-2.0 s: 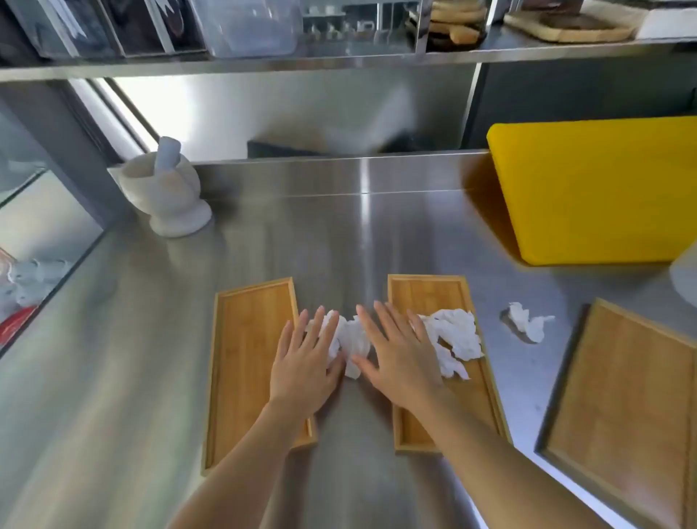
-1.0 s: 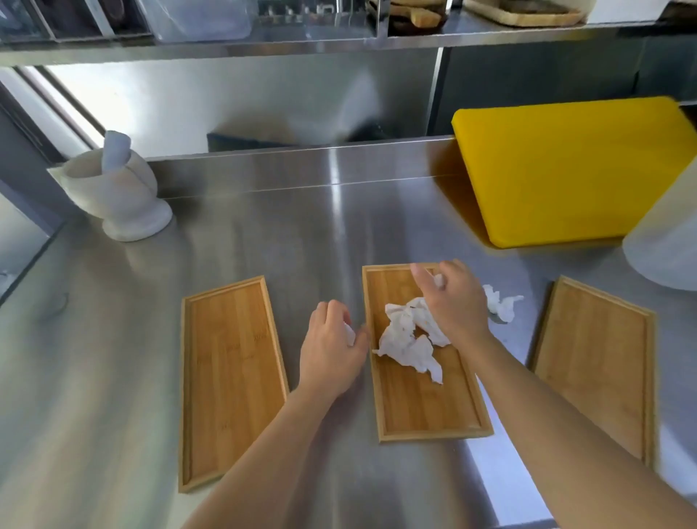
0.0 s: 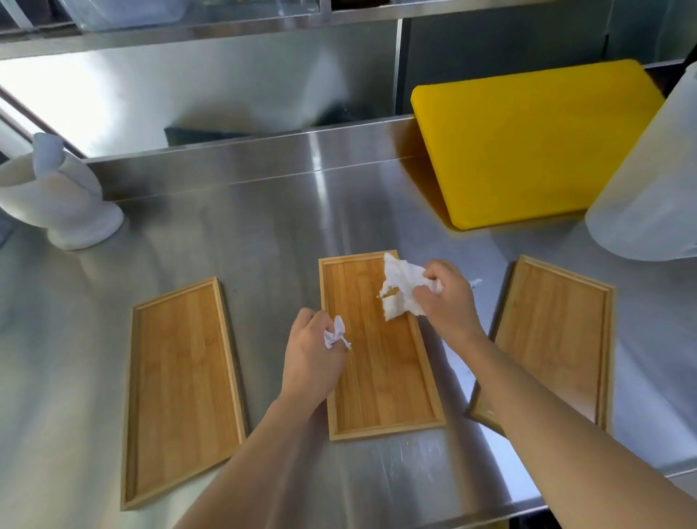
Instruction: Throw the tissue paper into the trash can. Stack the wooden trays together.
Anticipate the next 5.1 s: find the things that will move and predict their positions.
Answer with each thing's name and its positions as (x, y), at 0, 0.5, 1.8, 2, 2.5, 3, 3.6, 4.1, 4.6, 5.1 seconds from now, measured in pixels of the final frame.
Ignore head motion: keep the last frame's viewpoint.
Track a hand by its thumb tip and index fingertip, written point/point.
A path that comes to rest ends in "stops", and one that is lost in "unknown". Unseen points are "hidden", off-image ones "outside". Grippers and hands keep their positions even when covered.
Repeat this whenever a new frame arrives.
crumpled white tissue: (335, 333) (406, 294) (621, 424) outside outside outside outside stops
crumpled white tissue: (403, 286) (474, 300) outside outside outside outside stops
left hand: (333, 336)/(336, 341) (403, 294)/(385, 266) (627, 425)/(596, 425) outside outside outside outside outside (525, 398)/(476, 322) (515, 405)/(492, 380)
right hand: (415, 281)/(422, 285) (477, 258)/(487, 255) outside outside outside outside outside outside (598, 402)/(674, 341) (549, 414)/(587, 390)

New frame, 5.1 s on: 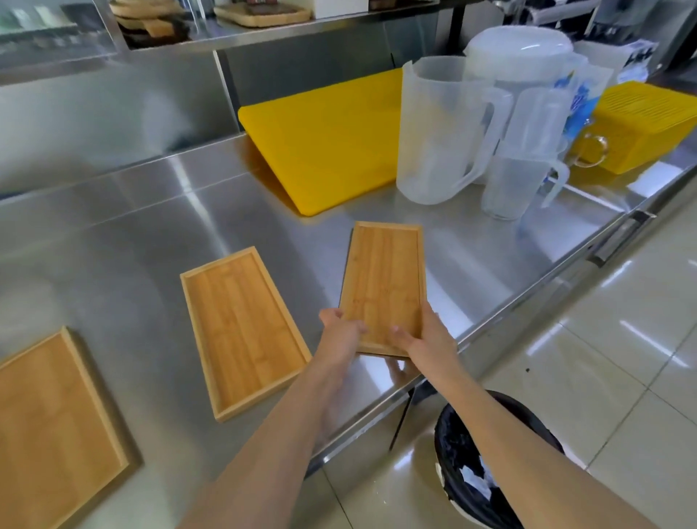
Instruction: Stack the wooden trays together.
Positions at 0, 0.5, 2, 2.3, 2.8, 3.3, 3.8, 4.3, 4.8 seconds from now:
rectangular wooden tray: (383, 287) (345, 260) (239, 321) (239, 321) (236, 325) (222, 326) stops
rectangular wooden tray: (54, 436) (54, 436) (54, 436) (54, 436) (54, 436) (54, 436) (76, 428) (62, 419) (193, 301)
left hand: (361, 326)/(346, 317) (302, 280)/(303, 292) (208, 357)/(204, 367) (212, 365)/(209, 370) (213, 367)/(209, 374) (1, 419)/outside outside outside (105, 343)/(107, 361)
right hand: (383, 322)/(409, 298) (390, 271)/(387, 277) (282, 313)/(294, 318) (285, 316)/(296, 320) (282, 317)/(294, 320) (167, 312)/(186, 309) (79, 424)/(116, 412) (76, 406)/(82, 417) (225, 301)/(240, 310)

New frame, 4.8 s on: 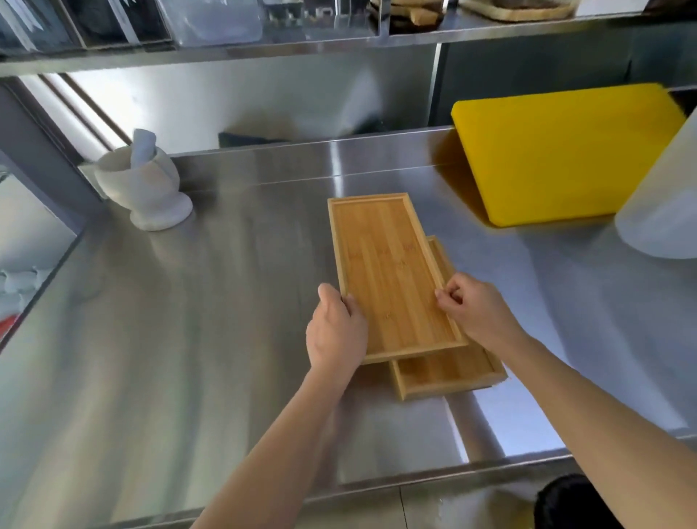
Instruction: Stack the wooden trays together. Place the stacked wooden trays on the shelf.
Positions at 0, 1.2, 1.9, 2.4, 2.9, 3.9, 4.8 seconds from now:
rectangular wooden tray: (452, 369) (452, 369) (454, 392) (454, 417) (443, 416) (416, 116) (323, 40)
rectangular wooden tray: (449, 389) (449, 389) (451, 399) (453, 426) (440, 424) (415, 128) (324, 50)
rectangular wooden tray: (390, 275) (439, 302) (433, 308) (432, 327) (424, 326) (400, 28) (317, 5)
left hand: (343, 290)/(341, 305) (397, 322)/(388, 335) (401, 336)/(408, 342) (400, 333)/(384, 350) (393, 340)/(391, 349) (364, 48)/(359, 55) (300, 16)/(298, 13)
right hand: (435, 289)/(449, 303) (473, 316)/(490, 327) (470, 318)/(459, 320) (472, 336)/(470, 331) (470, 348)/(459, 336) (446, 49)/(434, 50) (343, 10)/(346, 14)

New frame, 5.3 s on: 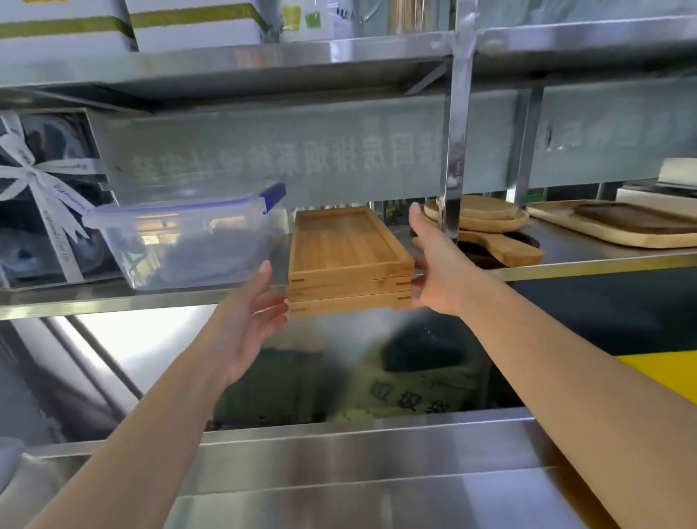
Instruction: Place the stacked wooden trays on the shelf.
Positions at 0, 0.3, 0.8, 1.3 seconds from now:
rectangular wooden tray: (351, 291) (351, 289) (344, 276) (339, 257)
rectangular wooden tray: (351, 305) (351, 302) (345, 289) (340, 270)
rectangular wooden tray: (345, 242) (342, 241) (340, 236) (337, 230)
left hand: (278, 260)/(282, 275) (328, 298)/(308, 261) (316, 284)/(301, 260) (306, 268)/(291, 274)
right hand: (405, 204)/(388, 234) (380, 291)/(384, 256) (382, 285)/(381, 267) (371, 272)/(375, 266)

